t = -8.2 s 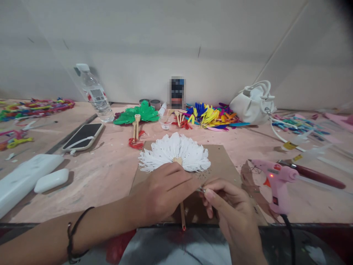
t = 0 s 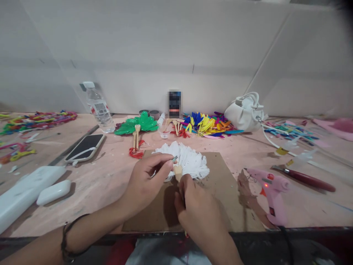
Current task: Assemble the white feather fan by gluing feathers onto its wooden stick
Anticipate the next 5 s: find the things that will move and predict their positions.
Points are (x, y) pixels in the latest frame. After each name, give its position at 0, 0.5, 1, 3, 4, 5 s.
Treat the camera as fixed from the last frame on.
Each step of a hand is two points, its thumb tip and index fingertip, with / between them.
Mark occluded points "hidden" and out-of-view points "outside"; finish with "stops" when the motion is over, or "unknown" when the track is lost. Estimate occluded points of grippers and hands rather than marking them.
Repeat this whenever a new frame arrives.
white feather fan with wooden handle: (179, 159) (217, 145) (210, 153) (206, 153) (205, 154) (202, 153)
light blue tweezers: (171, 162) (181, 170) (198, 184) (195, 179) stops
left hand: (172, 162)/(176, 163) (173, 175)/(182, 172) (189, 206)/(199, 184) (184, 196)/(194, 180) (186, 198)/(194, 179) (184, 199)/(188, 181)
right hand: (183, 193)/(182, 191) (196, 190)/(213, 184) (200, 206)/(199, 199) (197, 211)/(196, 214) (199, 210)/(199, 221) (199, 209)/(198, 224)

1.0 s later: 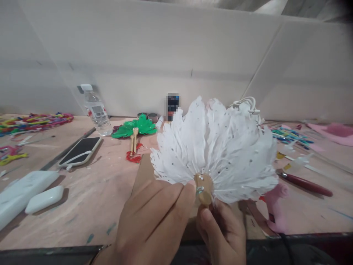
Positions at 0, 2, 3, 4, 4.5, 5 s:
white feather fan with wooden handle: (210, 158) (206, 158) stops
light blue tweezers: (198, 191) (195, 185) (195, 184) stops
left hand: (189, 215)/(200, 192) (183, 204)/(194, 187) (186, 205)/(193, 186) (184, 207)/(188, 187) (179, 199)/(189, 184) (180, 198)/(189, 185)
right hand: (199, 213)/(198, 205) (197, 218)/(195, 221) (199, 217)/(198, 229) (198, 216)/(198, 232) (196, 217)/(198, 234) (196, 216)/(196, 229)

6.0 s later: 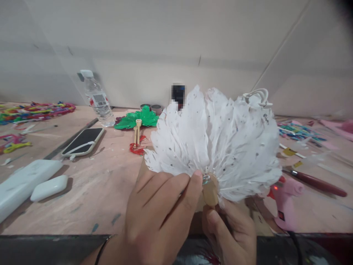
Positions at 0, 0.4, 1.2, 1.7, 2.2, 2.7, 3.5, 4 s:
light blue tweezers: (205, 180) (221, 209) (218, 204) (217, 203) (217, 204) (219, 220) (214, 206) (209, 197)
left hand: (190, 194)/(202, 178) (207, 225)/(212, 208) (202, 213)/(213, 194) (199, 213)/(213, 195) (201, 209)/(214, 198) (203, 222)/(213, 212) (198, 212)/(207, 202) (201, 204)/(210, 197)
right hand: (206, 213)/(206, 230) (205, 212)/(203, 228) (201, 212)/(198, 222) (203, 213)/(200, 222) (203, 214)/(197, 220) (207, 221)/(199, 209) (202, 214)/(198, 220) (201, 211)/(195, 211)

